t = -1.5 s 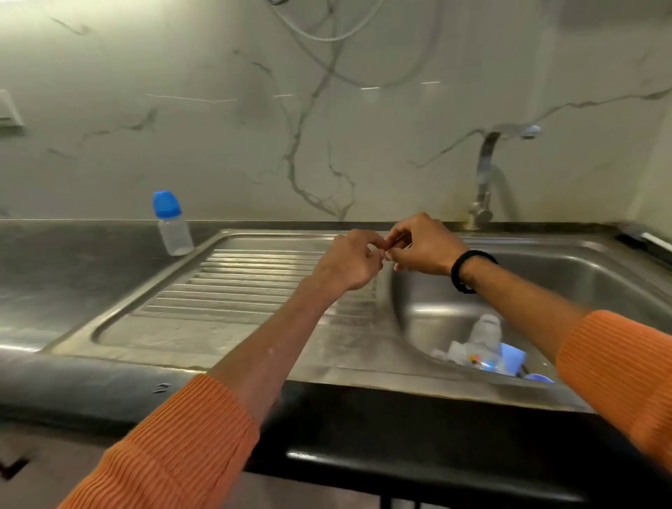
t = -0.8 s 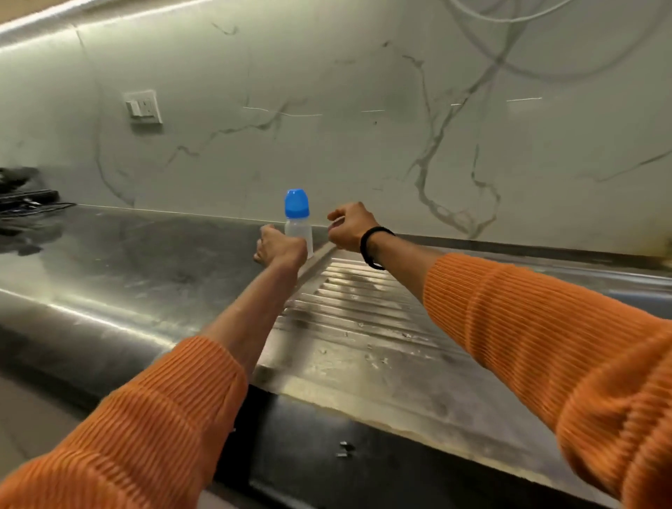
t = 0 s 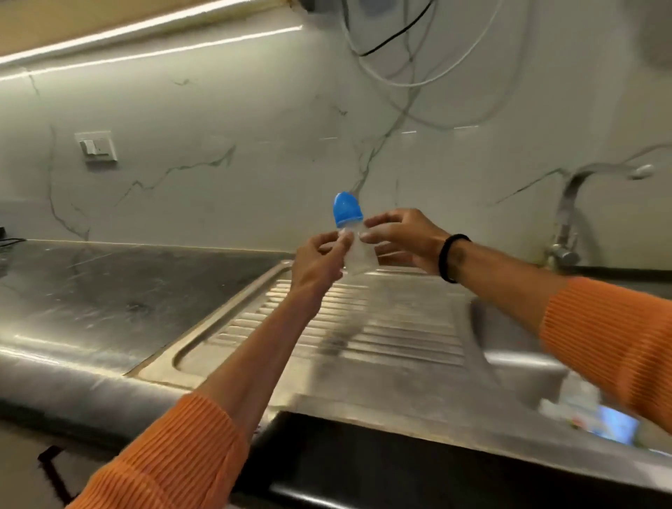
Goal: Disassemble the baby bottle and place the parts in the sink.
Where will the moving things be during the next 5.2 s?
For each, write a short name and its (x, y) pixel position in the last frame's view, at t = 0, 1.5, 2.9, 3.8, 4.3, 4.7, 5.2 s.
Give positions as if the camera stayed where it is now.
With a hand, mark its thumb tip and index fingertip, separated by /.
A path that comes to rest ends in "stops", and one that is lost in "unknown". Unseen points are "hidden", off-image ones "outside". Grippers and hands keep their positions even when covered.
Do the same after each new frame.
small clear baby bottle body: (358, 250) (556, 346) (586, 331) (591, 326) (594, 334) (582, 374) (614, 443)
translucent dark blue bottle cap: (346, 207) (640, 350) outside stops
sky blue screw collar ring: hidden (570, 350) (600, 332) (593, 331) (599, 336) (601, 344) (590, 336)
clear silicone nipple: hidden (590, 352) hidden hidden (625, 329) (631, 343) hidden
left hand: (354, 234)/(343, 237) (573, 374)/(550, 333) (569, 345)/(559, 320) (595, 360)/(558, 315) (610, 376)/(560, 350) (584, 417)/(543, 365) (607, 360)/(578, 327)
right hand: (360, 238)/(364, 226) (625, 370)/(595, 348) (601, 324)/(586, 334) (596, 313)/(586, 336) (613, 357)/(593, 322) (606, 361)/(596, 330) (599, 338)/(599, 335)

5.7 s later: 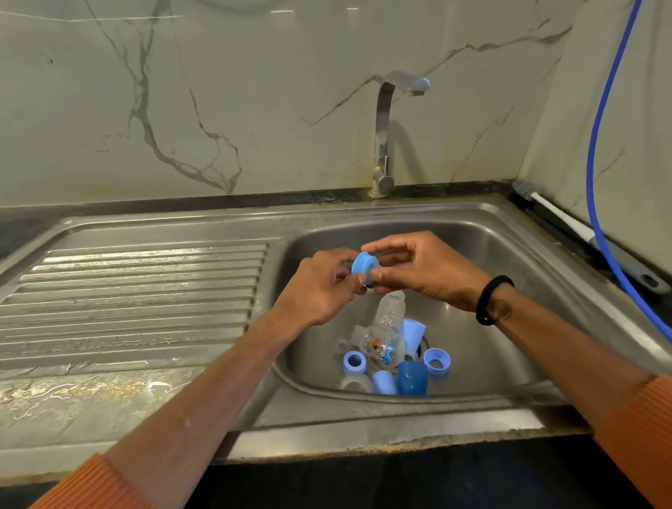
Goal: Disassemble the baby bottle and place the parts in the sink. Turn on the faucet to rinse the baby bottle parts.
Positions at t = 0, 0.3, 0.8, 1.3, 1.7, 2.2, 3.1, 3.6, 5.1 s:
sky blue screw collar ring: (365, 268) (368, 265) (370, 260) (374, 267) (371, 270) (358, 275) (452, 350) stops
clear silicone nipple: hidden hidden hidden (358, 266) hidden hidden (326, 347) stops
left hand: (363, 275)/(368, 260) (367, 267)/(369, 253) (368, 264)/(370, 249) (359, 249)/(371, 263) (361, 260)/(363, 270) (343, 258)/(343, 271) (361, 312)/(348, 299) (363, 268)/(355, 251) (387, 157)/(386, 160)
right hand: (372, 277)/(364, 251) (374, 269)/(369, 253) (373, 263)/(374, 247) (378, 272)/(379, 256) (376, 276)/(366, 258) (372, 283)/(367, 268) (429, 305)/(411, 299) (418, 242)/(419, 235) (438, 93)/(412, 70)

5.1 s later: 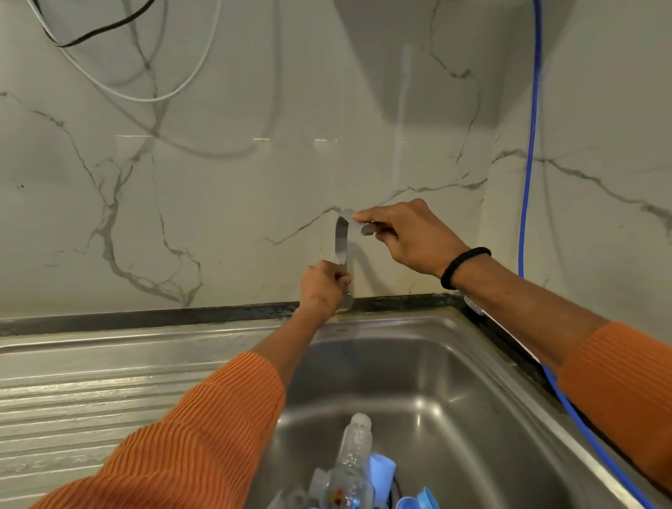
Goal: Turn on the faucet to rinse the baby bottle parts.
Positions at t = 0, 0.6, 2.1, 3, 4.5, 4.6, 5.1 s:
frosted plain baby bottle body: (355, 443) (355, 443) (355, 443) (360, 441) (365, 344) (367, 341) (334, 324)
left hand: (346, 276)/(346, 278) (346, 276)/(345, 276) (346, 278)/(342, 275) (333, 438)/(322, 436) (376, 332)/(370, 323) (376, 332)/(369, 322) (330, 306)/(303, 311)
right hand: (385, 232)/(362, 213) (388, 229)/(361, 213) (397, 239)/(360, 215) (341, 442)/(343, 428) (351, 375)/(351, 345) (354, 371)/(352, 347) (336, 351)/(352, 327)

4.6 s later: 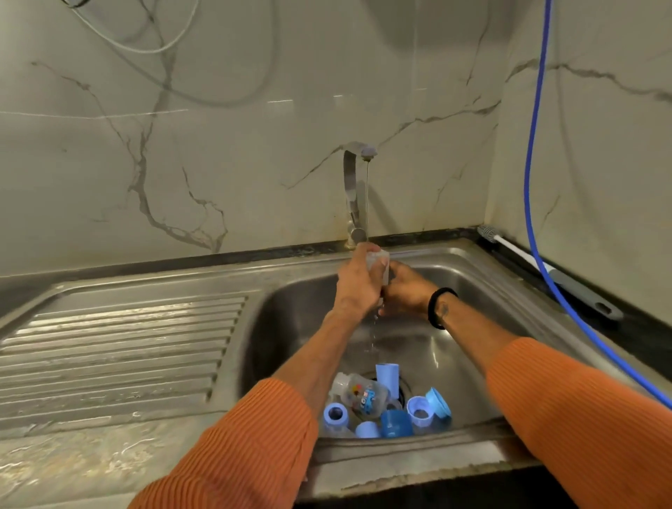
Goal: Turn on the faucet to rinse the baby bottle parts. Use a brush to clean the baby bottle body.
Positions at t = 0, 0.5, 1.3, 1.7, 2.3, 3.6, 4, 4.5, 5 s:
frosted plain baby bottle body: (377, 268) (344, 254) (354, 254) (354, 261) (371, 260) (368, 274) (354, 272) (318, 287) (349, 245)
white and grey bottle brush: (544, 268) (544, 268) (544, 268) (544, 268) (544, 268) (550, 267) (513, 248) (424, 283) (436, 269)
left hand: (383, 255)/(377, 249) (339, 234)/(316, 243) (342, 237)/(339, 246) (333, 257)/(356, 275) (342, 271)/(350, 278) (387, 270)/(362, 244) (370, 260)/(345, 243) (315, 271)/(295, 286) (337, 229)/(347, 246)
right hand: (365, 291)/(363, 272) (347, 275)/(361, 254) (377, 226)/(365, 254) (354, 244)/(366, 242) (359, 261)/(375, 228) (506, 247)/(505, 238) (497, 239)/(495, 234) (414, 275)/(406, 261) (424, 259)/(423, 245)

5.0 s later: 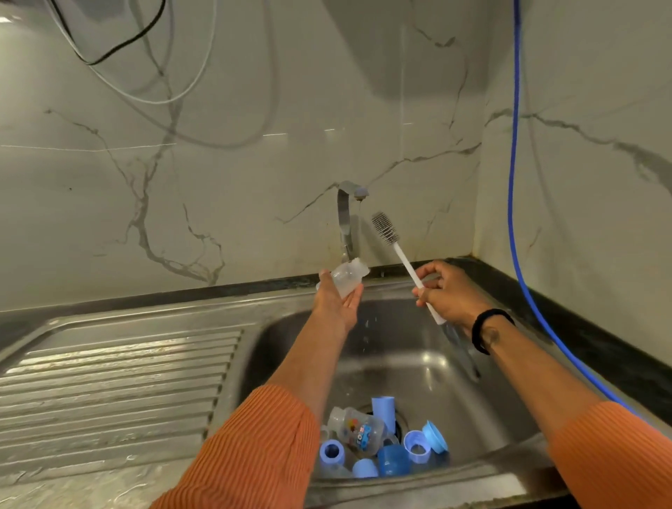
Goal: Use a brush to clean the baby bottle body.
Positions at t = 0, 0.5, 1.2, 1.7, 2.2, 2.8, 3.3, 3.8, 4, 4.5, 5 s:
frosted plain baby bottle body: (344, 278) (309, 291) (300, 295) (285, 289) (276, 285) (266, 288) (252, 285) (256, 283) (257, 293) (262, 285) (267, 285)
white and grey bottle brush: (428, 301) (407, 326) (358, 330) (351, 327) (347, 316) (348, 313) (365, 287) (373, 294) (375, 288) (361, 303) (348, 296)
left hand: (333, 263)/(343, 279) (297, 279)/(308, 297) (293, 276)/(294, 288) (272, 273)/(282, 281) (260, 267)/(270, 277) (248, 268)/(258, 283) (256, 259)/(252, 281) (253, 259)/(256, 280) (251, 270)/(253, 297) (268, 262)/(271, 280) (267, 260)/(268, 278)
right hand: (416, 291)/(416, 278) (400, 328)/(390, 316) (345, 327)/(339, 313) (356, 331)/(352, 319) (345, 319)/(343, 310) (348, 320)/(346, 305) (387, 292)/(389, 279) (398, 282)/(401, 291) (399, 293)/(405, 279) (389, 283)/(389, 298) (382, 287)/(379, 285)

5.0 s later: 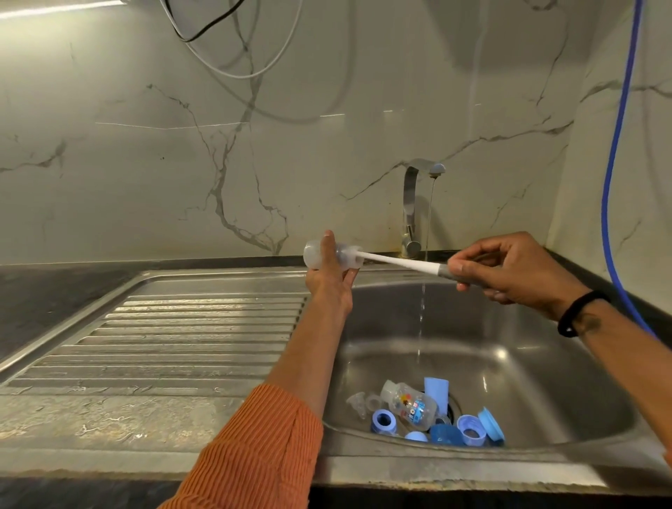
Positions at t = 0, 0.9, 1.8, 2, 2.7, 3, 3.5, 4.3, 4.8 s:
frosted plain baby bottle body: (333, 256) (324, 252) (318, 260) (319, 252) (319, 260) (330, 248) (332, 255) (341, 261) (348, 277)
white and grey bottle brush: (425, 268) (414, 268) (433, 261) (446, 258) (445, 257) (436, 262) (426, 266) (434, 282) (474, 267)
left hand: (336, 232)/(333, 250) (322, 230)/(321, 244) (311, 239)/(317, 260) (318, 225)/(304, 247) (316, 240)/(315, 263) (332, 225)/(329, 243) (333, 228)/(320, 247) (344, 239)/(337, 253) (346, 252)/(349, 276)
right hand: (455, 266)/(451, 264) (441, 266)/(435, 264) (468, 279)/(462, 256) (485, 255)/(479, 253) (480, 267)/(480, 251) (474, 250)/(472, 266) (458, 271)/(441, 262) (468, 293)/(453, 278) (528, 277)/(504, 266)

